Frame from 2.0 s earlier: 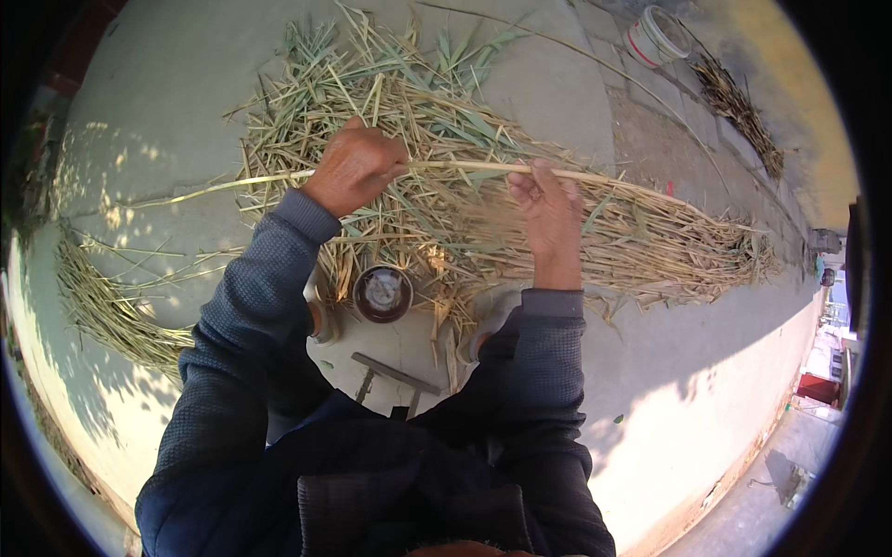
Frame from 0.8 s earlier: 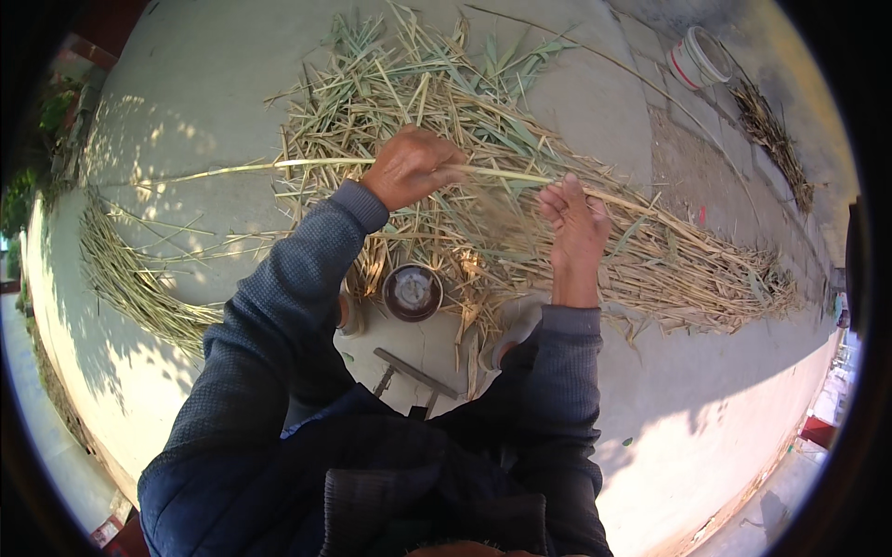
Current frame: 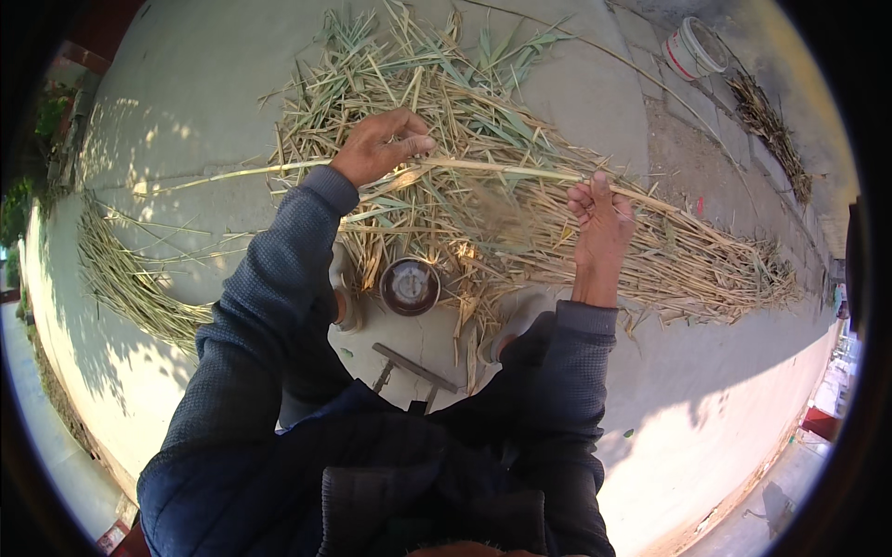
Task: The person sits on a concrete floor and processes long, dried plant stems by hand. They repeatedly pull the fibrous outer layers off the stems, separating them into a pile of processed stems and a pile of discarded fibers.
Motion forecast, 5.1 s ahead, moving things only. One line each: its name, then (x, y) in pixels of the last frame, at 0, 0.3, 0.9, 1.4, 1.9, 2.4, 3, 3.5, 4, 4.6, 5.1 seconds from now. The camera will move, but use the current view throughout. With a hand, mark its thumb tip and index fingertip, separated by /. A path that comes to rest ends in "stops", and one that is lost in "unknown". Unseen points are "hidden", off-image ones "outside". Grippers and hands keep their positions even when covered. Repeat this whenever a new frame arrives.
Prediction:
long pale reed stem: (467, 164) (483, 161) (501, 176) (499, 168) (498, 167) (495, 167) (481, 174) (501, 172) (496, 173) (485, 171) (491, 175)
left hand: (426, 137)/(420, 141) (457, 161)/(449, 168) (484, 179)/(469, 179) (473, 170)/(457, 178) (470, 169)/(449, 178) (461, 166)/(438, 175) (480, 191)/(471, 183) (477, 171)/(466, 170) (469, 175)/(456, 161) (472, 184)/(461, 164) (483, 174)/(475, 172)
right hand: (599, 177)/(590, 184) (589, 170)/(579, 164) (513, 178)/(510, 170) (551, 177)/(542, 164) (548, 178)/(544, 165) (532, 190)/(539, 180) (575, 174)/(568, 170) (569, 174)/(563, 170) (584, 173)/(575, 172) (533, 170)/(524, 166) (550, 171)/(544, 165)

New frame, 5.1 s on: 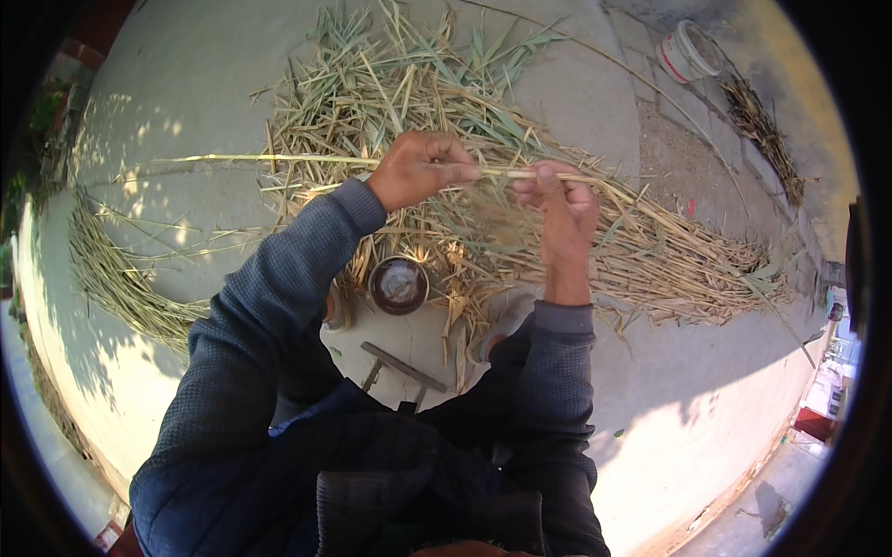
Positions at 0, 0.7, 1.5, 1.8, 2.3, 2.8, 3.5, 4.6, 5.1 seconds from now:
long pale reed stem: (481, 173) (448, 168) (467, 171) (466, 176) (461, 174) (465, 170) (461, 165) (454, 179) (437, 182)
left hand: (473, 171)/(464, 169) (448, 187)/(443, 168) (478, 180)/(469, 172) (478, 180)/(467, 173) (471, 181)/(460, 174) (471, 173)/(458, 173) (458, 162)/(437, 167) (474, 173)/(466, 174) (481, 187)/(470, 173)
right hand: (541, 169)/(535, 164) (560, 168)/(550, 177) (514, 171)/(506, 172) (506, 176)/(496, 180) (501, 178)/(494, 175) (500, 177)/(497, 166) (526, 171)/(515, 160) (541, 169)/(529, 167) (507, 168)/(498, 174)

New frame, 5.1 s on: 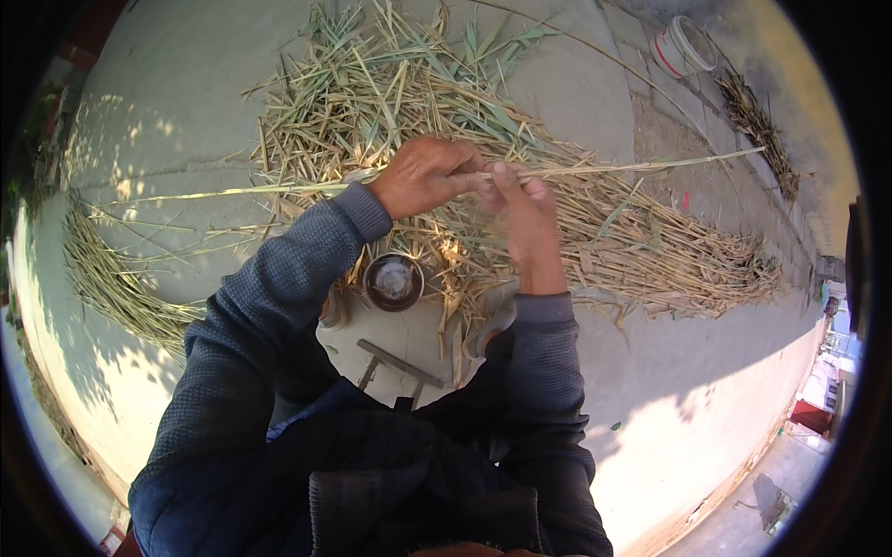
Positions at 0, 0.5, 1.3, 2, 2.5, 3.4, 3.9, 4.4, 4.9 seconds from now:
long pale reed stem: (432, 178) (432, 178) (433, 180) (437, 193) (447, 169) (435, 182) (424, 187) (419, 192) (419, 183)
left hand: (476, 183)/(465, 169) (474, 181)/(466, 178) (474, 178)/(460, 182) (470, 194)/(453, 201) (452, 174)/(433, 178) (420, 115)/(409, 111) (464, 188)/(454, 186) (464, 193)/(449, 184) (470, 183)/(446, 184)
right hand: (503, 164)/(493, 169) (513, 172)/(503, 165) (505, 175)/(496, 164) (491, 167)/(481, 163) (570, 179)/(564, 176) (566, 167)/(551, 159) (543, 165)/(532, 156) (543, 160)/(535, 165) (547, 158)/(532, 159)

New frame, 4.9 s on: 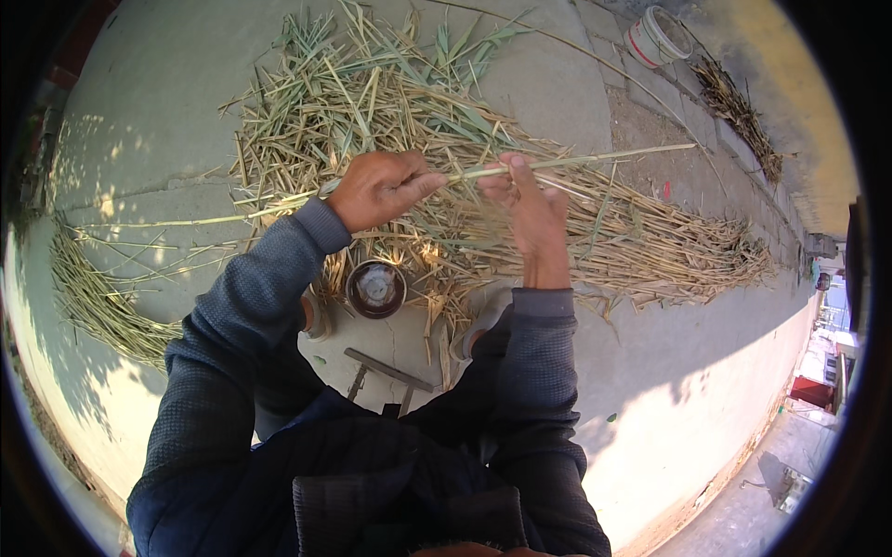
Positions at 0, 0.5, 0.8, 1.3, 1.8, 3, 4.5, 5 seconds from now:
long pale reed stem: (390, 189) (380, 194) (359, 214) (366, 164) (356, 192) (347, 189) (306, 193) (300, 197)
left hand: (440, 186)/(418, 188) (417, 196)/(392, 204) (458, 199)/(449, 183) (442, 133)/(427, 130) (443, 185)/(433, 173) (413, 191)/(399, 181) (357, 192)/(350, 182) (354, 194)/(342, 184)
right hand: (518, 156)/(503, 158) (592, 170)/(577, 169) (521, 157)/(513, 172) (548, 162)/(535, 174) (550, 158)/(542, 167) (661, 227)/(649, 222) (621, 195)/(624, 191) (538, 159)/(532, 171)

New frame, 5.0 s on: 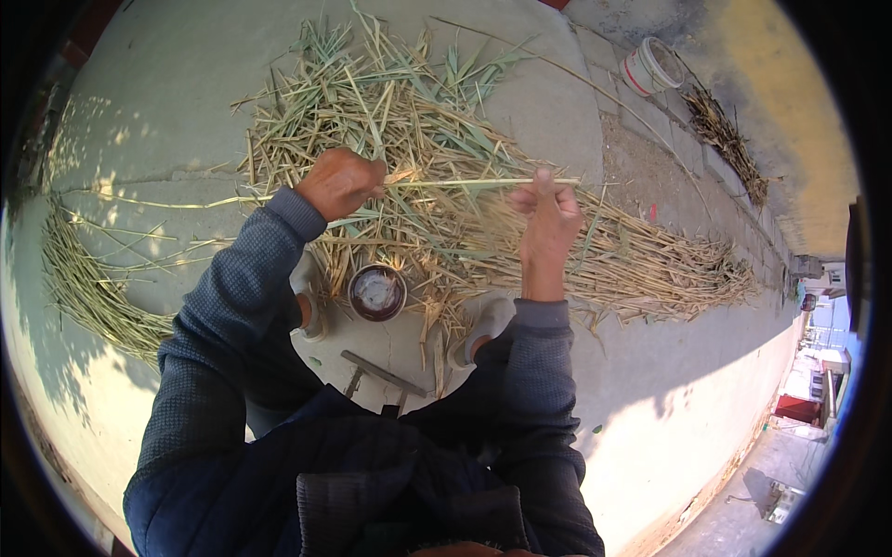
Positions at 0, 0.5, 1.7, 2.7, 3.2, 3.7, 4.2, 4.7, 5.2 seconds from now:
long pale reed stem: (328, 189) (289, 187) (139, 247) hidden hidden hidden hidden hidden hidden
left hand: (376, 193)/(366, 182) (351, 188)/(350, 179) (143, 250)/(136, 253) (398, 241)/(404, 219) (391, 283)/(397, 267) (384, 276)/(390, 263) (394, 273)/(396, 264) (386, 283)/(388, 274) (383, 287)/(391, 267)
right hand: (546, 172)/(539, 182) (558, 200)/(588, 186) (468, 242)/(475, 217) (454, 279)/(451, 279) (490, 245)/(503, 250) (428, 121)/(453, 123) (547, 259)/(566, 266) (433, 183)/(446, 183) (504, 194)/(510, 183)

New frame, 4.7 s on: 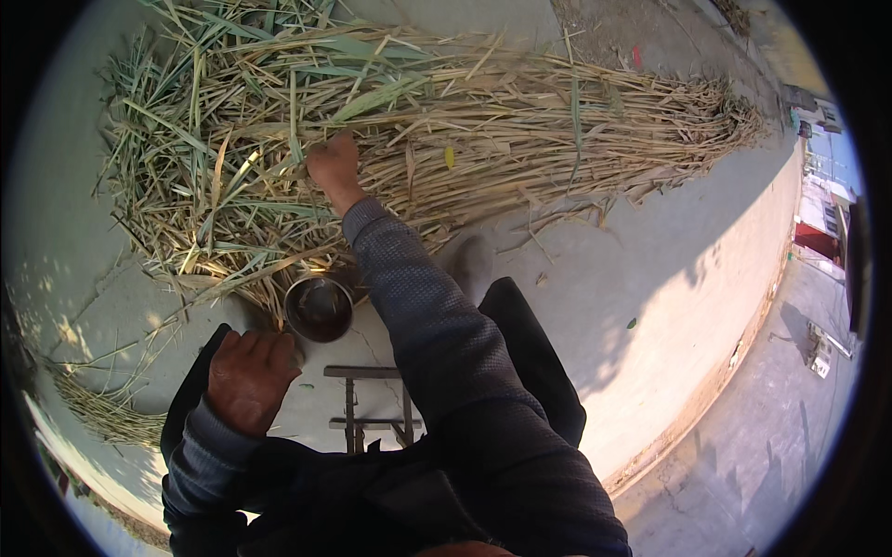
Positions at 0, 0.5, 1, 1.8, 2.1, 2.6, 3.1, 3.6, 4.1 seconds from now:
long reed stem with leafy sheath: hidden (465, 103) (505, 137) (563, 187) (550, 209) (322, 180) (365, 222) (319, 227) (388, 221)
left hand: (289, 377)/(284, 367) (289, 379)/(282, 355) (294, 369)/(282, 355) (318, 336)/(307, 294) (312, 305)/(306, 299) (272, 272)/(260, 264) (97, 362)/(112, 353) (183, 355)/(116, 336) (224, 299)/(198, 287)
right hand: (315, 144)/(336, 129) (421, 109)/(423, 89) (491, 157)/(485, 149) (530, 204)/(523, 189) (543, 191)/(532, 178) (225, 104)/(203, 76) (559, 130)/(539, 131) (414, 126)/(402, 160) (413, 179)/(393, 191)

